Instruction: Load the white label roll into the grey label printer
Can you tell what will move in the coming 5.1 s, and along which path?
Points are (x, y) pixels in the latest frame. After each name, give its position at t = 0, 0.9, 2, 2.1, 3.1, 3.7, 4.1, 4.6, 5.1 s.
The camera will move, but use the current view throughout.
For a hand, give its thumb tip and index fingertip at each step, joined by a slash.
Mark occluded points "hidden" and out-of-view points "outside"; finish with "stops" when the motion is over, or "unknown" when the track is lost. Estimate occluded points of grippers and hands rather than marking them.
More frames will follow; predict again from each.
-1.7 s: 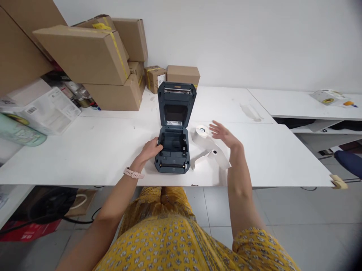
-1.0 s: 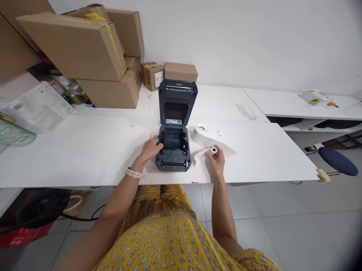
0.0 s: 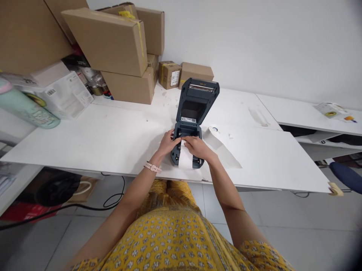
grey label printer: (190, 132) (190, 132) (190, 132) (190, 132) (190, 132) (190, 132) (190, 132) (191, 136) (188, 143)
left hand: (179, 139)/(176, 130) (180, 138)/(176, 129) (188, 158)/(192, 149) (188, 158)/(192, 149) (187, 159)/(192, 151) (187, 160)/(192, 153) (190, 167)/(194, 156) (189, 177)/(192, 176) (179, 146)/(169, 139)
right hand: (185, 143)/(180, 140) (181, 151)/(181, 142) (193, 137)/(188, 134) (191, 138)/(187, 134) (193, 146)/(190, 131) (193, 146)/(190, 130) (199, 134)/(207, 115) (225, 105)/(208, 107) (198, 154)/(204, 144)

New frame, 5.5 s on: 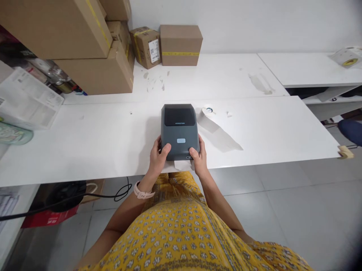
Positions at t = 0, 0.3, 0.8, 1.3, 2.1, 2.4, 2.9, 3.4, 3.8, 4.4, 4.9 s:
grey label printer: (180, 133) (180, 134) (180, 134) (180, 133) (179, 134) (178, 133) (179, 135) (179, 122) (178, 117) stops
small narrow white label roll: hidden hidden hidden hidden hidden hidden hidden (178, 136) (177, 134) (206, 131) (239, 129)
left hand: (169, 143)/(164, 135) (174, 138)/(155, 123) (181, 138)/(161, 119) (180, 139)/(161, 121) (188, 163)/(187, 176) (178, 171)/(176, 186) (161, 145)/(161, 133) (165, 121)/(159, 109) (172, 122)/(164, 111) (167, 122)/(164, 108) (167, 121)/(164, 109)
right hand: (190, 148)/(196, 133) (193, 160)/(202, 142) (186, 162)/(199, 145) (188, 165)/(184, 181) (182, 141)/(182, 129) (182, 139)/(187, 121) (192, 140)/(196, 123) (200, 84)/(209, 60) (178, 123)/(174, 124) (210, 138)/(200, 127) (238, 132)/(238, 127)

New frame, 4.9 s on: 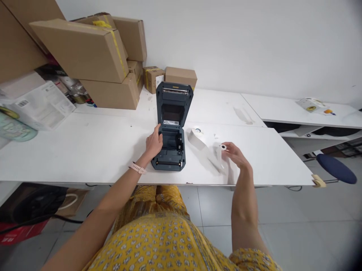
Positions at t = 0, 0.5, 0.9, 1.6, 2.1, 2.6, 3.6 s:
small narrow white label roll: (223, 148) hidden hidden (213, 145) stops
large wide white label roll: (196, 134) (196, 134) (196, 133) (168, 141) (171, 142) (167, 143) (167, 143)
left hand: (161, 134)/(160, 124) (162, 134)/(158, 121) (161, 135)/(158, 121) (159, 133)/(162, 126) (161, 141)/(162, 129) (160, 145)/(160, 132) (159, 145)/(159, 132)
right hand: (221, 151)/(222, 146) (206, 139)/(204, 126) (195, 135)/(196, 126) (162, 151)/(162, 137) (162, 147)/(162, 135) (165, 164)/(160, 156) (166, 169)/(161, 163)

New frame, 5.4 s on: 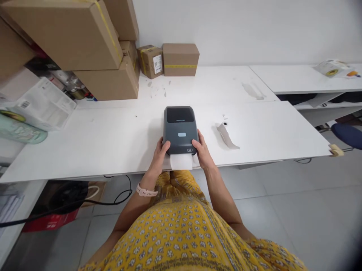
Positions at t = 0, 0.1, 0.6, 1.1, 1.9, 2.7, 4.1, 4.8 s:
grey label printer: (181, 132) (181, 131) (182, 131) (181, 131) (180, 131) (181, 132) (179, 116) (180, 117)
left hand: (169, 140)/(165, 133) (170, 141)/(165, 134) (169, 143)/(166, 136) (184, 162)/(180, 173) (162, 143)/(163, 140) (168, 145)/(163, 134) (168, 128)/(163, 119) (167, 133)/(167, 132)
right hand: (193, 138)/(196, 128) (192, 139)/(196, 128) (192, 141)/(196, 129) (192, 141)/(197, 129) (176, 142)/(179, 143) (198, 145)/(197, 133) (192, 71)/(201, 58) (178, 135)/(170, 121)

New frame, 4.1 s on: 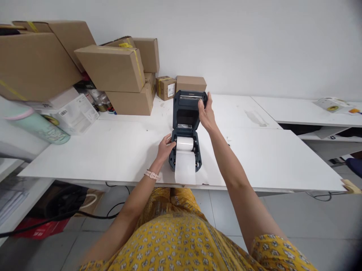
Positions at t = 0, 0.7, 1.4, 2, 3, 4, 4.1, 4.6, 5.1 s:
small narrow white label roll: (228, 146) (228, 146) (227, 146) (227, 146) (181, 150) (183, 150) stops
large wide white label roll: (185, 144) (185, 144) (208, 140) stops
left hand: (175, 143)/(171, 135) (173, 148)/(173, 147) (173, 147)/(173, 147) (173, 147)/(173, 146) (176, 145)/(175, 144) (177, 144)/(176, 141) (177, 144)/(176, 141) (177, 144)/(177, 141) (183, 153)/(185, 152)
right hand: (199, 100)/(208, 91) (183, 151)/(177, 138) (207, 147)/(206, 136) (226, 150)/(224, 145) (183, 149)/(175, 144) (180, 160)/(179, 153) stops

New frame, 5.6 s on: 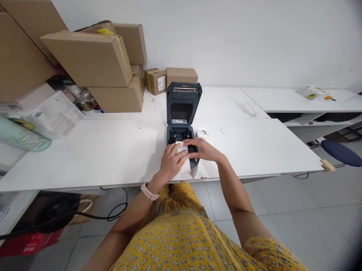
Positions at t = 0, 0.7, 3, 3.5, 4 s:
grey label printer: (182, 128) (183, 139) (182, 144) stops
left hand: (185, 157)/(187, 153) (183, 180)/(188, 179) (189, 165)/(188, 177) (185, 167)/(185, 181) (166, 154)/(165, 148)
right hand: (186, 152)/(183, 144) (204, 116)/(192, 119) (191, 153)/(184, 150) (188, 154)/(184, 150) (185, 157)/(185, 149)

